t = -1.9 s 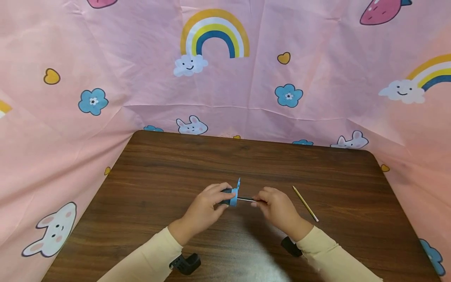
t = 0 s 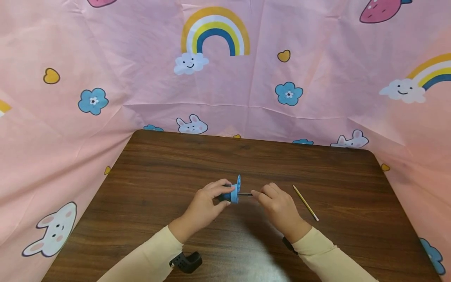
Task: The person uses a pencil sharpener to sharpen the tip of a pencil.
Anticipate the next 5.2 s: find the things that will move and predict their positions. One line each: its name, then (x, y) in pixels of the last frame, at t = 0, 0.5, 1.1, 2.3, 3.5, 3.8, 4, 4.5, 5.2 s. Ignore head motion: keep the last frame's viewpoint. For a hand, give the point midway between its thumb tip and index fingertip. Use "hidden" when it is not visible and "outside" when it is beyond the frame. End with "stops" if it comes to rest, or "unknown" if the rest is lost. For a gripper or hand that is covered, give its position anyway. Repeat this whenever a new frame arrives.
black and white pencil: (252, 194) (254, 201) (253, 197) (254, 203) (253, 197) (250, 193) (253, 199) (250, 192) (253, 203)
right hand: (246, 194) (243, 203) (244, 200) (246, 206) (243, 201) (246, 191) (245, 203) (243, 195) (243, 207)

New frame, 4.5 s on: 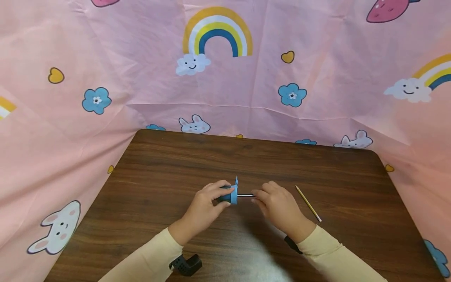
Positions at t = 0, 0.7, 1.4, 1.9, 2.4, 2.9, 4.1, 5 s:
blue pencil sharpener with flip lid: (230, 195) (235, 200) (231, 197) (230, 196) (232, 198) (236, 202) (233, 198) (224, 190)
black and white pencil: (252, 195) (255, 206) (253, 199) (252, 196) (255, 202) (258, 207) (256, 200) (261, 194)
left hand: (226, 197) (230, 203) (227, 199) (226, 197) (228, 200) (231, 206) (229, 201) (218, 192)
right hand: (245, 198) (245, 210) (245, 202) (244, 199) (246, 207) (251, 212) (248, 205) (255, 196)

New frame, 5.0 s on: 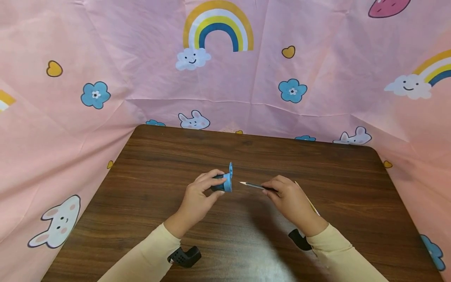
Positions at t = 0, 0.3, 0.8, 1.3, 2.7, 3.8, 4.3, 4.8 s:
black and white pencil: (261, 187) (268, 184) (276, 183) (281, 183) (282, 193) stops
right hand: (255, 190) (260, 188) (269, 185) (274, 185) (275, 196) (274, 195) (281, 189) (294, 193)

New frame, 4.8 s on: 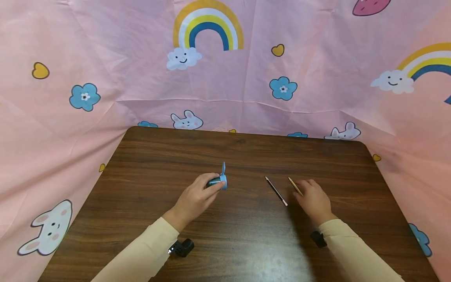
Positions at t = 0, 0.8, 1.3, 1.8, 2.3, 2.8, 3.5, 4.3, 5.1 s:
yellow pencil: (301, 193) (301, 194) (301, 194) (301, 193) (301, 187) (297, 182) (285, 177) (267, 182) (257, 182)
right hand: (288, 189) (296, 195) (295, 197) (295, 196) (296, 191) (293, 184) (281, 179) (263, 183) (254, 183)

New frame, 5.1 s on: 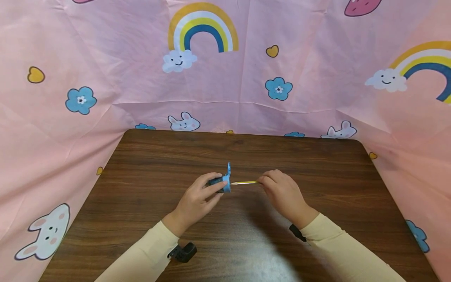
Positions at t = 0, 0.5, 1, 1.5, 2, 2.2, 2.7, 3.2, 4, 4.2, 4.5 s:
blue pencil sharpener with flip lid: (223, 184) (224, 186) (225, 185) (225, 185) (227, 190) (228, 193) (223, 184) (225, 189) (226, 187) (225, 189) (229, 194)
yellow pencil: (254, 183) (248, 184) (247, 183) (247, 183) (249, 192) (250, 196) (246, 183) (247, 191) (248, 187) (248, 189) (251, 197)
left hand: (219, 188) (219, 191) (220, 190) (221, 190) (223, 195) (224, 198) (219, 189) (221, 195) (222, 191) (222, 194) (224, 198)
right hand: (252, 183) (248, 185) (244, 184) (244, 185) (243, 196) (244, 199) (244, 181) (243, 195) (245, 185) (243, 189) (244, 200)

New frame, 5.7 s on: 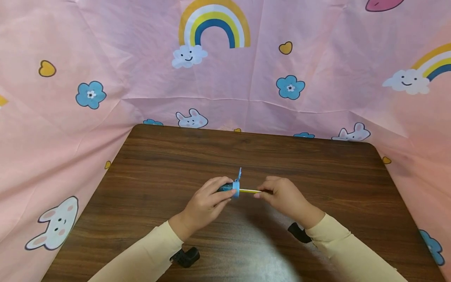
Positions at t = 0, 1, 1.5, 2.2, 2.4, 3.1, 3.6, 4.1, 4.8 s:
right hand: (247, 196) (246, 190) (251, 186) (248, 187) (252, 184) (249, 204) (248, 185) (247, 189) (247, 183)

